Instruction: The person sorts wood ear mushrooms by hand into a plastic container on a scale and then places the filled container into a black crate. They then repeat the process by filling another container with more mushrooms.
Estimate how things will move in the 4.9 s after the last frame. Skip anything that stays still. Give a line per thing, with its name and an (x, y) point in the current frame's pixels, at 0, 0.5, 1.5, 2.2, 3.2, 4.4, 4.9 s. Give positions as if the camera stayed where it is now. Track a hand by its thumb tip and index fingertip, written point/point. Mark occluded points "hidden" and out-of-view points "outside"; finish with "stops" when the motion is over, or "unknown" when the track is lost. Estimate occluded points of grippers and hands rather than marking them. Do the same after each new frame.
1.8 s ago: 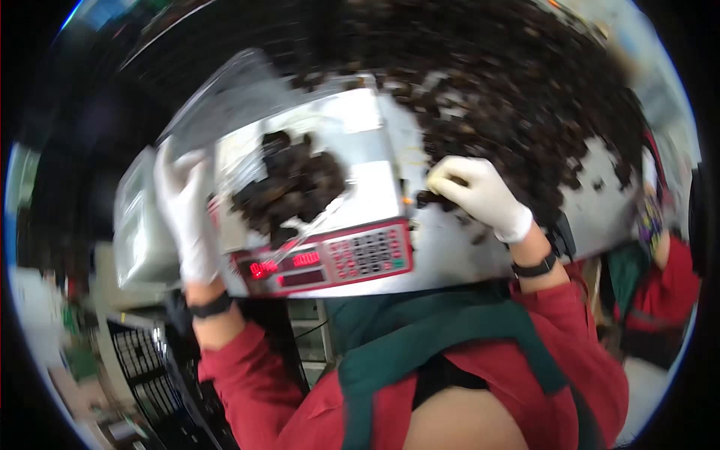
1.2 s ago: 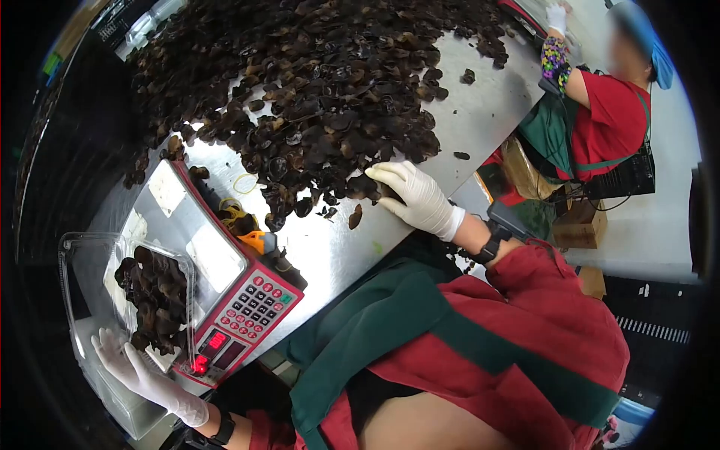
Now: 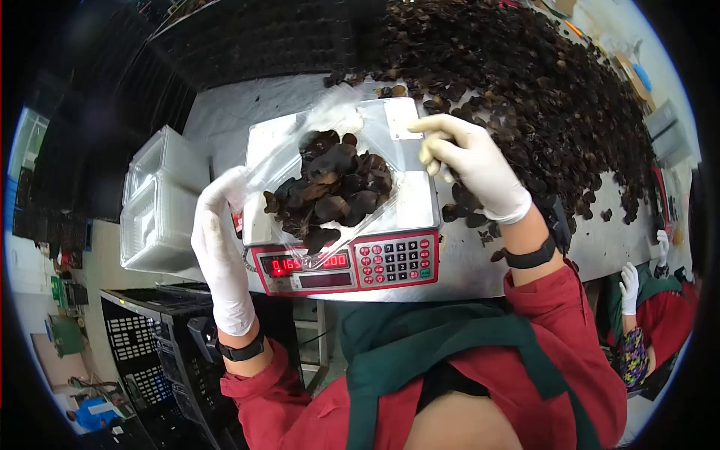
clear plastic clamshell container: (326, 189) (327, 191) (328, 224) (360, 246) outside hidden hidden
clear plastic clamshell container: hidden hidden hidden hidden hidden (138, 216) (155, 193)
left hand: (217, 209)/(234, 180) (287, 256)/(257, 218) (258, 290)/(211, 253) (335, 243)/(306, 223) (145, 418)/(137, 407) (155, 211)/(156, 215) (158, 244)/(150, 245)
right hand: (428, 144)/(408, 134) (405, 170)/(412, 191) (462, 172)/(441, 193) (416, 248)/(406, 257) (417, 253)/(406, 264) (444, 280)/(438, 289) (449, 278)/(436, 286)

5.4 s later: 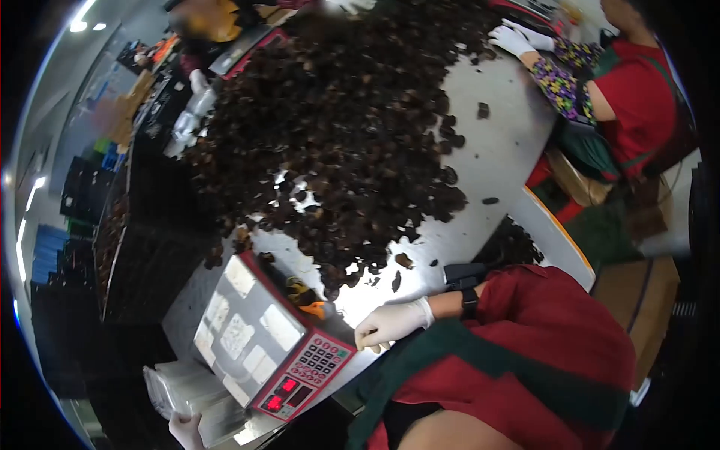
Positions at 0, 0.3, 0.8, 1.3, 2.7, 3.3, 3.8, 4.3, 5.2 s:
clear plastic clamshell container: (171, 394) (134, 400) (241, 334) (241, 342) stops
handful of wood ear mushrooms: hidden hidden hidden hidden (350, 164) (219, 350) (246, 340) stops
left hand: (195, 414)/(189, 415) (156, 403)/(149, 396) (271, 353)/(257, 340) (330, 365)/(330, 355) (374, 354)/(379, 350) (267, 390)/(259, 383) (262, 393)/(251, 386) (231, 348)/(222, 337) (225, 345)/(221, 343)
right hand: (362, 344)/(365, 351) (413, 236)/(405, 232) (420, 199)/(416, 187) (366, 229)/(353, 198) (334, 135)/(318, 149) (222, 368)/(209, 351) (223, 313)/(205, 316) (308, 263)/(295, 262) (403, 231)/(392, 225)

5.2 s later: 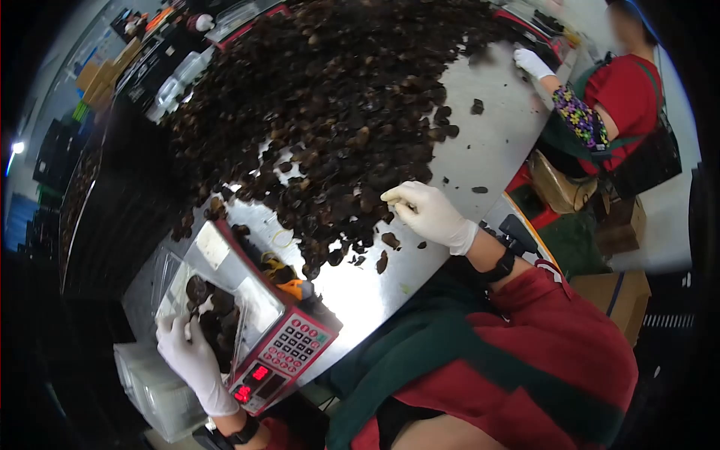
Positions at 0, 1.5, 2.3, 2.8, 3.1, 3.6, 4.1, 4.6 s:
handful of wood ear mushrooms: hidden (329, 196) (195, 338) (195, 338) hidden hidden hidden hidden
few wood ear mushrooms: hidden hidden hidden hidden hidden (304, 250) (312, 231) (183, 294)
left hand: (191, 324)/(187, 321) (213, 361)/(203, 351) (205, 366)/(176, 355) (145, 355)/(134, 345) (160, 317)/(148, 311) (163, 326)/(148, 318) stops
right hand: (398, 207)/(387, 200) (311, 142)/(291, 176) (161, 334)/(164, 321) (275, 247)/(271, 246) (344, 222)/(334, 216) (318, 259)/(298, 254) (306, 229)/(299, 225) (183, 297)/(177, 289)

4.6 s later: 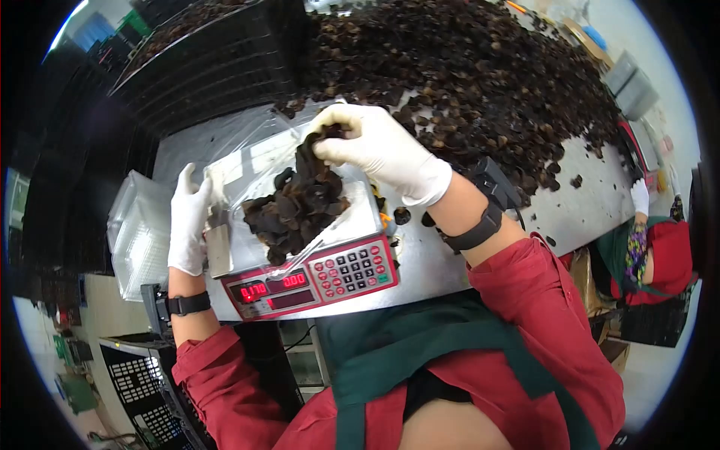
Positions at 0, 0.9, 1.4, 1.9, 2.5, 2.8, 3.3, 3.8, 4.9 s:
few wood ear mushrooms: (319, 148) (301, 176) hidden hidden hidden hidden hidden hidden hidden
brown wood ear mushroom piece: hidden (283, 187) (271, 171) (261, 162) hidden hidden hidden hidden hidden
left hand: (207, 178)/(194, 165) (210, 170)/(194, 155) (241, 179)/(239, 142) (250, 181)/(246, 171) (270, 170)/(269, 157) (195, 178)/(201, 173) (216, 179)/(197, 166) (226, 264)/(233, 222) (260, 249)/(241, 218)
right hand: (317, 151)/(309, 142) (331, 184)/(331, 181) (283, 173)/(269, 163) (271, 150)/(267, 155) (369, 158)/(356, 152) (551, 246)/(545, 244) (425, 260)/(421, 252) (405, 253)/(395, 250) (352, 197)/(334, 162)

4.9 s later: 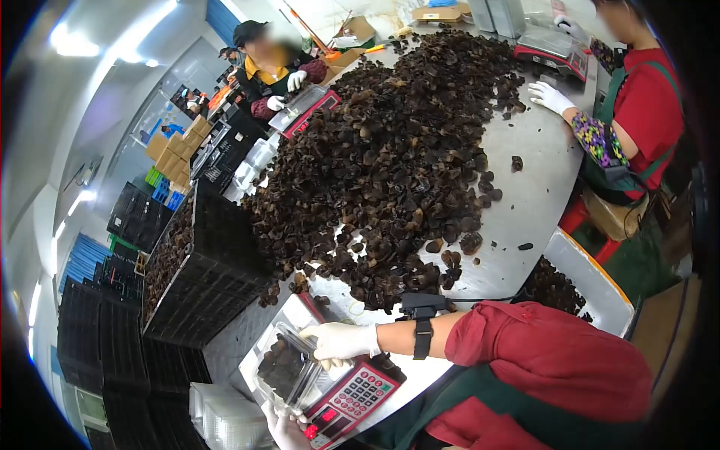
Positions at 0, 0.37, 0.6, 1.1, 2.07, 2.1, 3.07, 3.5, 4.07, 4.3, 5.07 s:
clear plastic clamshell container: (288, 367) (299, 370) (303, 382) (323, 449) outside outside hidden hidden hidden hidden hidden
clear plastic clamshell container: hidden hidden hidden hidden hidden hidden (178, 392) (283, 365) (294, 368) stops
left hand: (286, 407)/(269, 392) (305, 413)/(277, 399) (316, 423)/(290, 410) outside outside outside (199, 403)/(195, 396) (298, 389)/(281, 373) (304, 413)/(289, 400) (298, 419)/(283, 407) (312, 413)/(304, 404)
right hand: (318, 354)/(301, 334) (330, 352)/(308, 336) (334, 360)/(307, 344) (313, 426)/(293, 407) (334, 366)/(329, 367) (340, 364)/(335, 365) (427, 339)/(413, 337) (415, 295)/(388, 263) (377, 268)/(370, 262) (375, 242)/(375, 239) (249, 320)/(251, 329)

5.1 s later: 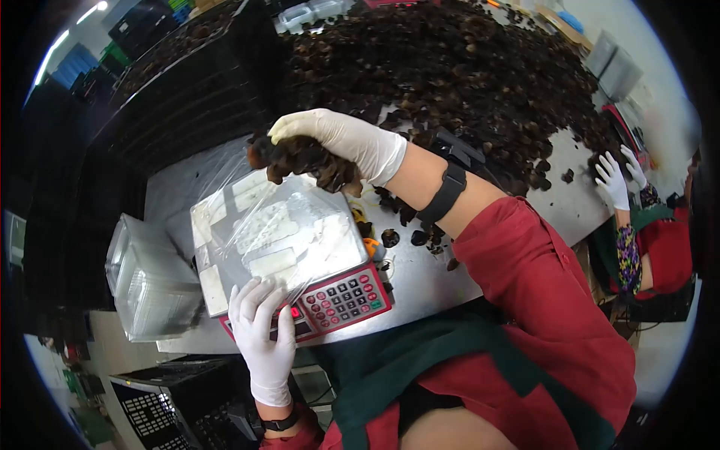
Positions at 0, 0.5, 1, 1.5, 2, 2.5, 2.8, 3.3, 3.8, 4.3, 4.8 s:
handful of wood ear mushrooms: (304, 161) (266, 234) (289, 243) stops
few wood ear mushrooms: hidden hidden hidden hidden hidden hidden hidden hidden (460, 230) (472, 216) (426, 194)
left hand: (285, 310)/(282, 294) (311, 261)/(318, 235) (280, 288)/(268, 284) (333, 307)/(321, 302) (516, 308)/(534, 279) (440, 318)/(451, 301) (419, 328)/(429, 312) (432, 327)/(441, 312) (434, 302)/(440, 290) (422, 268)/(426, 261) (424, 305)/(439, 290)
right hand: (277, 137)/(267, 153) (239, 226)/(240, 235) (369, 147)/(356, 140) (393, 175)/(387, 171) (453, 156)/(443, 155) (451, 182)/(446, 182) (446, 201)/(446, 198) (505, 241)/(498, 224) (458, 239)/(444, 219) (472, 223)/(462, 206) (422, 206)/(418, 174)

